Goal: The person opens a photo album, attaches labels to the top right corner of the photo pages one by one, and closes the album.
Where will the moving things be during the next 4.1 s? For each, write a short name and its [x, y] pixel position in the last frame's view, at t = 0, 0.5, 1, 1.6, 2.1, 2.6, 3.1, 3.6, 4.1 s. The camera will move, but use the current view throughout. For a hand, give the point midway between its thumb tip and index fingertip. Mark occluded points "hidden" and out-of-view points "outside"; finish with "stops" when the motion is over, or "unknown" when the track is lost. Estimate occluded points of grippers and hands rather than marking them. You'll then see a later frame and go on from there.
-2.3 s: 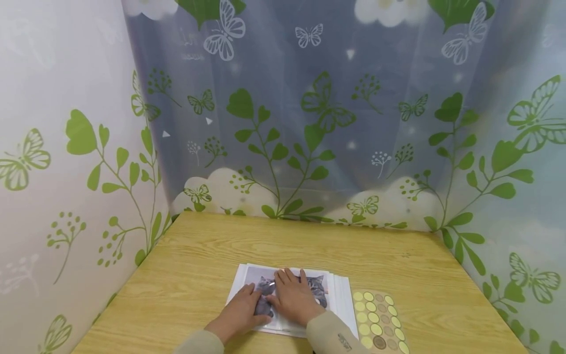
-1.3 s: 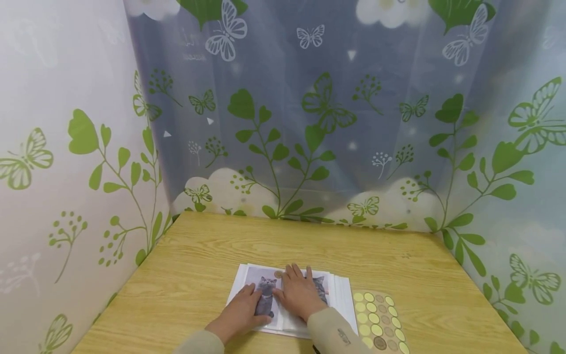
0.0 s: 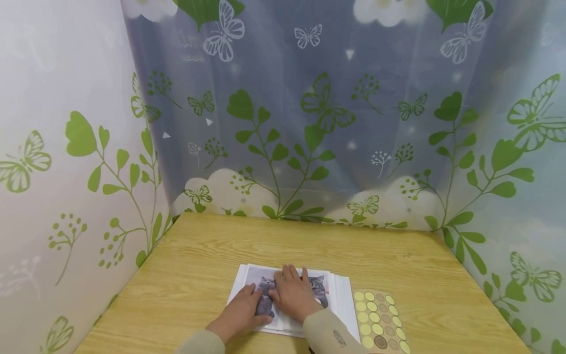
left hand: [267, 299] [268, 298] [268, 295] [272, 288] [287, 288] [321, 295] [352, 310] [360, 314] [360, 315]
right hand: [273, 276] [282, 280] [299, 279] [338, 280] [373, 289] [392, 303] [395, 311] [395, 316] [386, 313]

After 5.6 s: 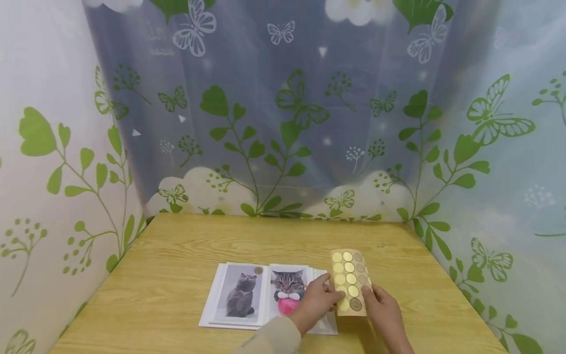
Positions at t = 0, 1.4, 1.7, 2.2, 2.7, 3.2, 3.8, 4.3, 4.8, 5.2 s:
sheet of round gold stickers: [352, 282] [340, 275] [337, 273] [334, 274] [332, 273] [334, 275] [335, 274] [338, 274] [337, 279] [355, 300]
round gold sticker: [356, 304] [348, 296] [345, 294] [343, 295] [344, 296] [345, 297] [346, 296] [357, 297] [377, 294] [380, 294]
left hand: [335, 278] [340, 285] [339, 284] [340, 287] [340, 288] [339, 286] [340, 285] [340, 284] [340, 289] [351, 306]
right hand: [363, 277] [350, 285] [342, 288] [341, 291] [343, 291] [344, 290] [343, 289] [353, 288] [372, 284] [376, 283]

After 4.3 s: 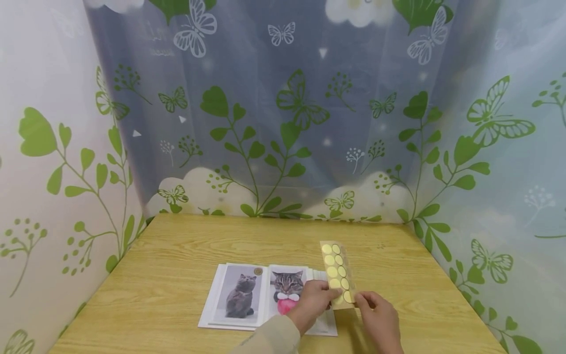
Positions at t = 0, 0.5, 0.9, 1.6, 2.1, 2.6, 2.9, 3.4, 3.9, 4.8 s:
sheet of round gold stickers: [338, 275] [337, 280] [354, 301] [359, 309] stops
round gold sticker: [356, 298] [377, 296] [380, 295] [370, 293] [358, 288] [343, 284] [334, 279] [316, 272] [305, 269] [295, 273]
left hand: [339, 285] [339, 290] [351, 308] [340, 299] [319, 289] [292, 289] [290, 295] stops
right hand: [353, 289] [372, 285] [375, 284] [366, 283] [355, 280] [340, 277] [331, 272] [315, 266] [304, 262] [294, 269]

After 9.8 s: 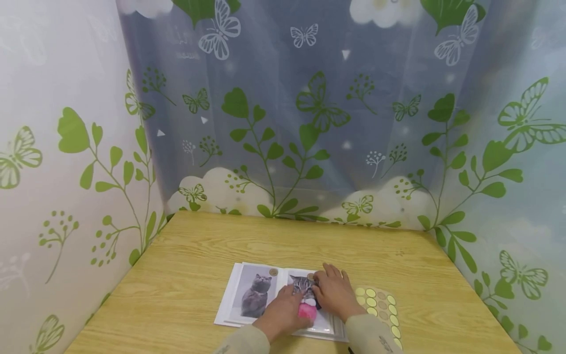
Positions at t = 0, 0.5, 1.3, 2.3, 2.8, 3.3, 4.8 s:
sheet of round gold stickers: [378, 317] [378, 317] [392, 320] [405, 323] stops
left hand: [306, 300] [307, 299] [282, 284] [237, 275] [236, 281] [240, 284] [233, 278]
right hand: [312, 276] [311, 275] [343, 286] [344, 287] [338, 296] [336, 296] [328, 295]

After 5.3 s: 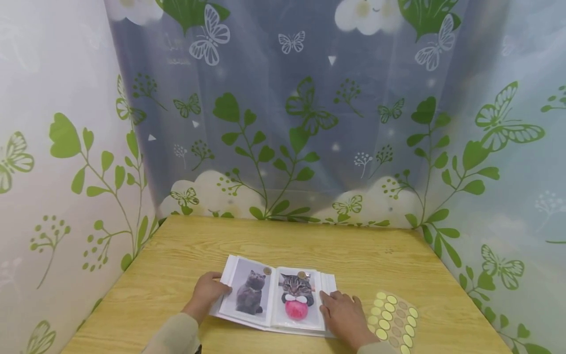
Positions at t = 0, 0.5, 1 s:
left hand: [229, 279] [236, 266] unknown

